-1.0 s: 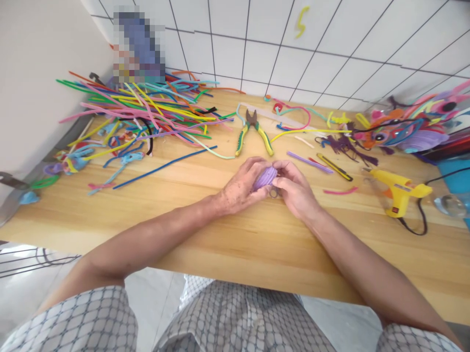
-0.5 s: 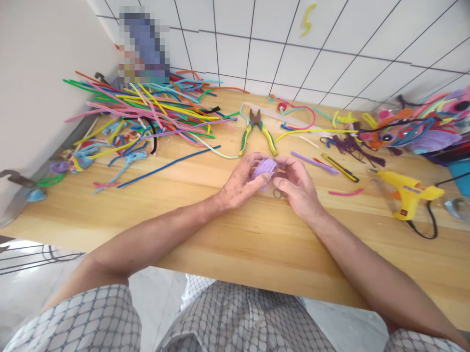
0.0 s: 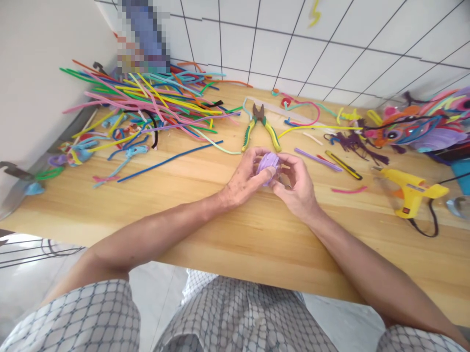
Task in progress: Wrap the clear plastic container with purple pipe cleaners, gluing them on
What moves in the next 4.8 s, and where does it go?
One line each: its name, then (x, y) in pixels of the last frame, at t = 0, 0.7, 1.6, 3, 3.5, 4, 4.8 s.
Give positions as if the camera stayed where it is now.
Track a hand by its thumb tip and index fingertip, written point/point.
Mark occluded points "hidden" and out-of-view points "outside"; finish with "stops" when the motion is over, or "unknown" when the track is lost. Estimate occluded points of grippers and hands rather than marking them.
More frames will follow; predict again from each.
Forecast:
clear container wrapped in purple pipe cleaners: (269, 166) (269, 167) (279, 177) (276, 184) (278, 177) (275, 182) (266, 176)
yellow hot glue gun: (413, 188) (413, 188) (413, 188) (420, 173) (350, 149) (333, 163) (331, 170)
left hand: (275, 169)/(270, 155) (270, 159)/(265, 153) (282, 191)/(280, 169) (279, 199)/(285, 183) (275, 198)/(285, 179) (274, 197)/(282, 171) (272, 190)/(277, 166)
right hand: (268, 180)/(277, 157) (268, 184)/(275, 156) (278, 184)/(277, 160) (405, 184)/(412, 190) (330, 165)/(338, 166) (312, 176)/(319, 167) (309, 177)/(313, 169)

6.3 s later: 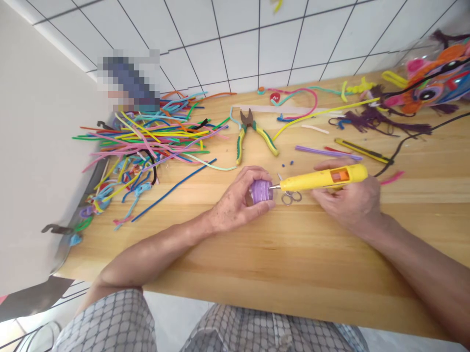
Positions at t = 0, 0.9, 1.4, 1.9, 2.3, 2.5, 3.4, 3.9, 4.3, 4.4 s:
yellow hot glue gun: (325, 180) (323, 179) (322, 178) (321, 177) (321, 176) (321, 176) (321, 176) (435, 103) (450, 150) (447, 151)
right hand: (315, 179)/(314, 173) (317, 180)/(314, 175) (317, 182)/(313, 175) (320, 181)/(310, 175) (320, 180)/(311, 174) (320, 182)/(312, 175) (318, 182)/(312, 175) (389, 127)/(386, 121) (427, 161)/(445, 152) (433, 167)/(468, 143)

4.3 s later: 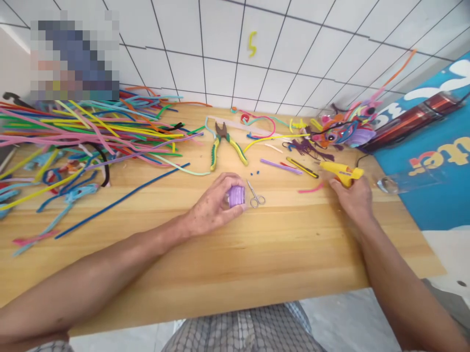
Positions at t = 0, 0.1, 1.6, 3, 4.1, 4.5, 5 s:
left hand: (247, 206)/(248, 189) (246, 206)/(248, 189) (248, 208)/(249, 188) (247, 206)/(250, 190) (240, 198)/(242, 190) stops
right hand: (334, 178)/(341, 173) (337, 181)/(350, 168) (251, 207)/(240, 199) (250, 205)/(242, 193) (240, 208)/(238, 192) stops

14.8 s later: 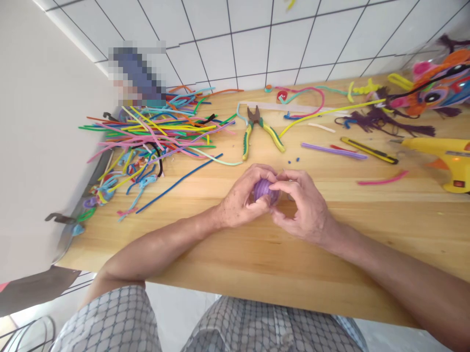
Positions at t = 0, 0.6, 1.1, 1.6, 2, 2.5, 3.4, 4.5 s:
left hand: (274, 199)/(277, 186) (274, 199)/(277, 186) (274, 199)/(277, 186) (273, 198)/(277, 184) (267, 201)/(272, 185) (267, 205)/(267, 176) (266, 211)/(272, 180) (267, 210)/(271, 181)

